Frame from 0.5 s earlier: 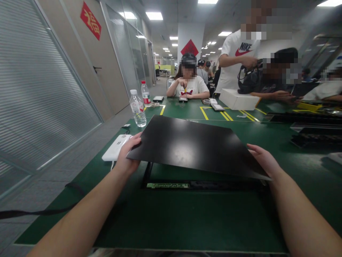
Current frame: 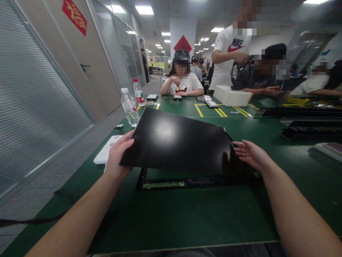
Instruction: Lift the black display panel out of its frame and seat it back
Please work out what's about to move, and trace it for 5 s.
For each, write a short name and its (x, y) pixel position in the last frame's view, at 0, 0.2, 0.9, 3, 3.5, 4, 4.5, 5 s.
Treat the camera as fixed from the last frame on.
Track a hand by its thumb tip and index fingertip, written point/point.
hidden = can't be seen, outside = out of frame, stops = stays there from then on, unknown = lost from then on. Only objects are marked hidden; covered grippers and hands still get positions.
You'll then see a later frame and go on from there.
black display panel: (182, 143) (182, 142) (184, 143) (192, 149) stops
left hand: (137, 140)/(140, 129) (137, 140)/(140, 130) (141, 142)/(144, 133) (151, 153)/(153, 144) (153, 153)/(153, 146) (154, 154)/(153, 147) (154, 155)/(154, 146) (153, 153)/(154, 143)
right hand: (240, 143)/(232, 144) (245, 141)/(237, 141) (246, 141)/(240, 142) (241, 145)/(239, 146) stops

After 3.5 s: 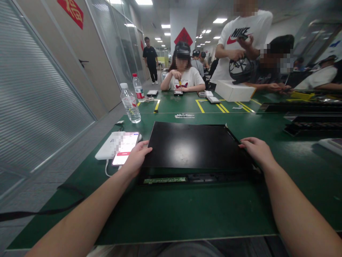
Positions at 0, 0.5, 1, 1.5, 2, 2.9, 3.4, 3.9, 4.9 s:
left hand: (154, 149)/(154, 142) (154, 150)/(154, 143) (154, 151)/(155, 142) (154, 149)/(154, 139) (154, 152)/(153, 147) (152, 155)/(155, 151) (151, 155)/(154, 149) (153, 154)/(153, 145) (155, 175)/(166, 158)

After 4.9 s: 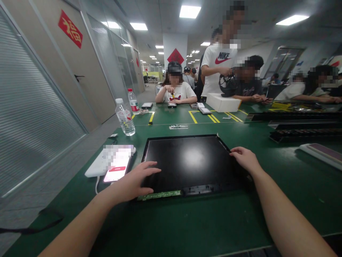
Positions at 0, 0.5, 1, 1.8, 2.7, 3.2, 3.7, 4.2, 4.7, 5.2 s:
left hand: (149, 191)/(161, 171) (149, 190)/(163, 178) (152, 180)/(155, 165) (142, 170)/(147, 168) (138, 171)/(149, 159) (145, 163)/(144, 152) (149, 163)/(144, 152) (151, 165)/(150, 154) stops
right hand: (232, 154)/(230, 153) (232, 154)/(230, 153) (231, 153)/(230, 153) (236, 160)/(229, 155) (237, 162)/(229, 156) (234, 158)/(229, 156) stops

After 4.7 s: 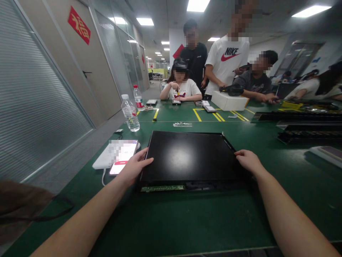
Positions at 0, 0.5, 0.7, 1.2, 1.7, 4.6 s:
black display panel: (191, 155) (191, 155) (191, 154) (187, 152) (188, 145) (259, 140)
left hand: (154, 159)/(153, 148) (154, 158)/(152, 147) (155, 156)/(154, 144) (154, 154)/(152, 139) (147, 150)/(143, 135) (163, 173)/(162, 159)
right hand: (238, 158)/(233, 156) (238, 157)/(233, 155) (238, 157)/(233, 156) (235, 153)/(234, 151) (234, 148)/(235, 147) (281, 148)/(283, 151)

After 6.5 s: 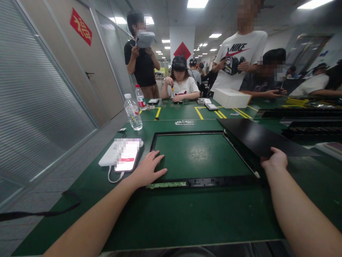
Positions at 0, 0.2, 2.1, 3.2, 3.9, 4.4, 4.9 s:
black display panel: (255, 136) (254, 136) (201, 140) (186, 143) (190, 146) (191, 147) (192, 148)
left hand: (166, 170)/(164, 156) (166, 170)/(165, 156) (147, 146)/(151, 140) (143, 146)/(148, 135) (150, 150)/(154, 139) (151, 150)/(155, 140) (153, 151)/(156, 142)
right hand: (269, 149)/(274, 148) (264, 148)/(271, 146) (251, 145)/(248, 139) (238, 147)/(235, 142) (240, 144)/(240, 144) (242, 145)/(240, 144) unknown

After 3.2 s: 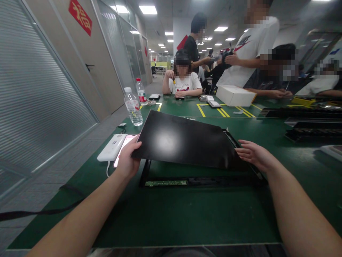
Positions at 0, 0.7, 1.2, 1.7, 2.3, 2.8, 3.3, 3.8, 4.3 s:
black display panel: (187, 141) (191, 144) (192, 145) (193, 146) (195, 148) (194, 148) (193, 149) stops
left hand: (143, 142)/(148, 131) (150, 146)/(154, 136) (151, 147)/(155, 137) (152, 148)/(157, 139) (154, 147)/(155, 147) (154, 148)/(156, 146) (154, 149)/(155, 143) stops

